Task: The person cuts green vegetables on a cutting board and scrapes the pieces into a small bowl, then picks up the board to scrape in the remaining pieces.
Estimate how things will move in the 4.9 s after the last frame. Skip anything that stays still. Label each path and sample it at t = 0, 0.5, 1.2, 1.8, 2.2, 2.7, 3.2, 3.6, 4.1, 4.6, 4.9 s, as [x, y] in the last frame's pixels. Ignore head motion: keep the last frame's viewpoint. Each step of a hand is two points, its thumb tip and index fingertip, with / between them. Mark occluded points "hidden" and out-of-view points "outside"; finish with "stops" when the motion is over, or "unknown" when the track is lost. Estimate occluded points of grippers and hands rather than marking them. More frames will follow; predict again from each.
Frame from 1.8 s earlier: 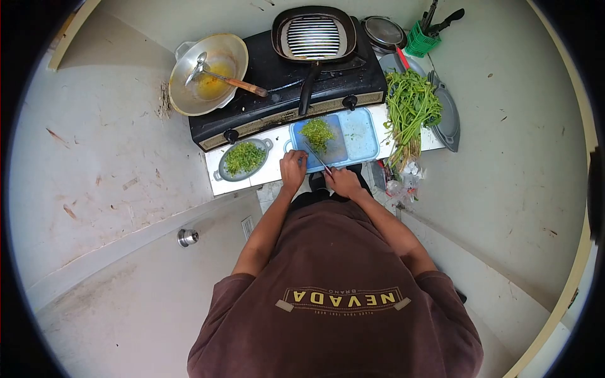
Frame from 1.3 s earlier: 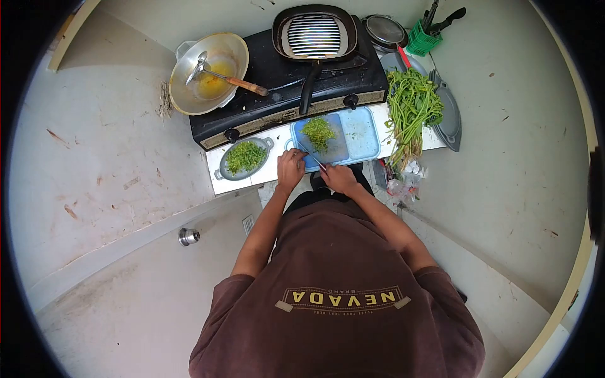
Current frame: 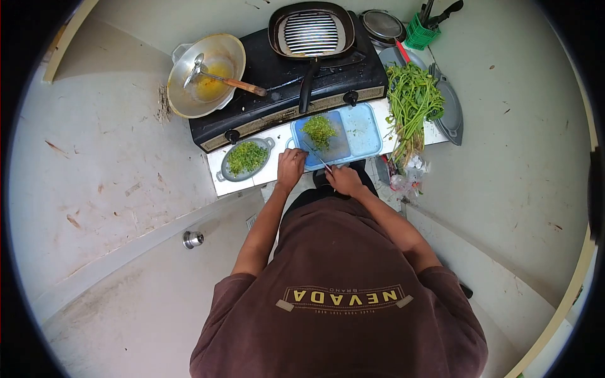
red-handled kitchen knife: [321, 161] [320, 162] [322, 159] [319, 162] [326, 154] [339, 150] [336, 155] [328, 134] [344, 145] [377, 131] [374, 127]
left hand: [305, 158]/[307, 156] [306, 154]/[299, 150] [307, 154]/[294, 150] [307, 155]/[294, 150] [303, 154]/[298, 145] [316, 152]/[320, 135] [293, 160]/[290, 146] [296, 158]/[291, 144] [317, 153]/[317, 135] [300, 152]/[291, 137] [305, 148]/[286, 138]
right hand: [326, 173]/[333, 172] [325, 174]/[333, 174] [327, 172]/[335, 171] [323, 174]/[331, 172] [334, 166]/[341, 164] [346, 158]/[354, 153] [352, 158]/[354, 152] [341, 139]/[344, 132] [358, 153]/[363, 146] [379, 146]/[386, 141] [381, 145]/[383, 138]

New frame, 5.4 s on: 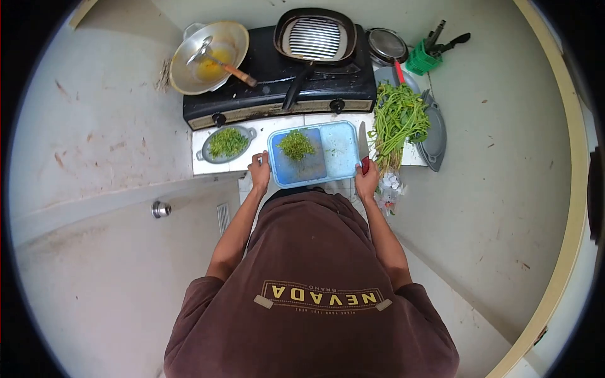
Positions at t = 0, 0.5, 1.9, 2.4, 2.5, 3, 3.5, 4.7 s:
red-handled kitchen knife: [364, 147] [318, 158] [229, 160] [223, 154] [218, 164] [214, 151] [214, 151] [258, 141]
blue plastic cutting board: [314, 154] [275, 176] [246, 172] stops
pile of chopped green vegetables: [296, 145] [252, 172] [220, 158] hidden hidden hidden hidden hidden
left hand: [265, 153]/[263, 155] [226, 189]/[229, 188] [203, 172]/[206, 174] [203, 169]/[206, 173] [203, 168]/[206, 172] [200, 167]/[203, 170] stops
right hand: [359, 165]/[364, 163] [325, 170]/[330, 168] [240, 158]/[242, 150] [232, 155]/[236, 148] [229, 164]/[233, 157] [225, 153]/[230, 148] [222, 154]/[227, 149] [275, 144]/[273, 136]

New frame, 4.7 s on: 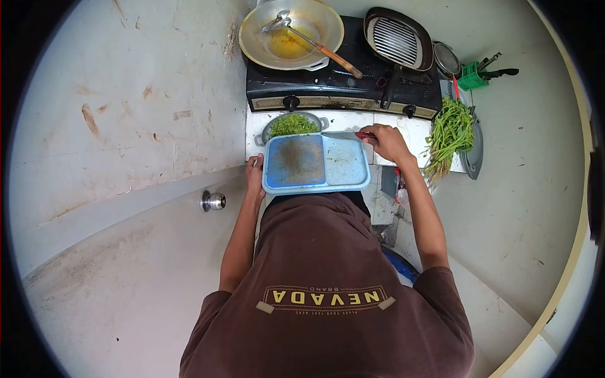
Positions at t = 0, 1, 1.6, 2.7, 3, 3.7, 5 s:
red-handled kitchen knife: [348, 135] [316, 131] [319, 133] [318, 129] [310, 127] [303, 131] [336, 142]
blue plastic cutting board: [317, 163] [321, 166] [329, 166] [325, 165] [325, 165] [318, 163] [302, 164]
left hand: [260, 153]/[263, 158] [266, 153]/[270, 158] [277, 148]/[278, 153] [272, 149]/[274, 154] [273, 149]/[275, 155] [262, 151]/[266, 155] [246, 170]/[250, 173]
right hand: [367, 140]/[364, 132] [338, 134]/[331, 126] [338, 137]/[329, 130] [339, 130]/[328, 126] [328, 130]/[320, 125] [322, 135]/[315, 128] [358, 140]/[349, 136]

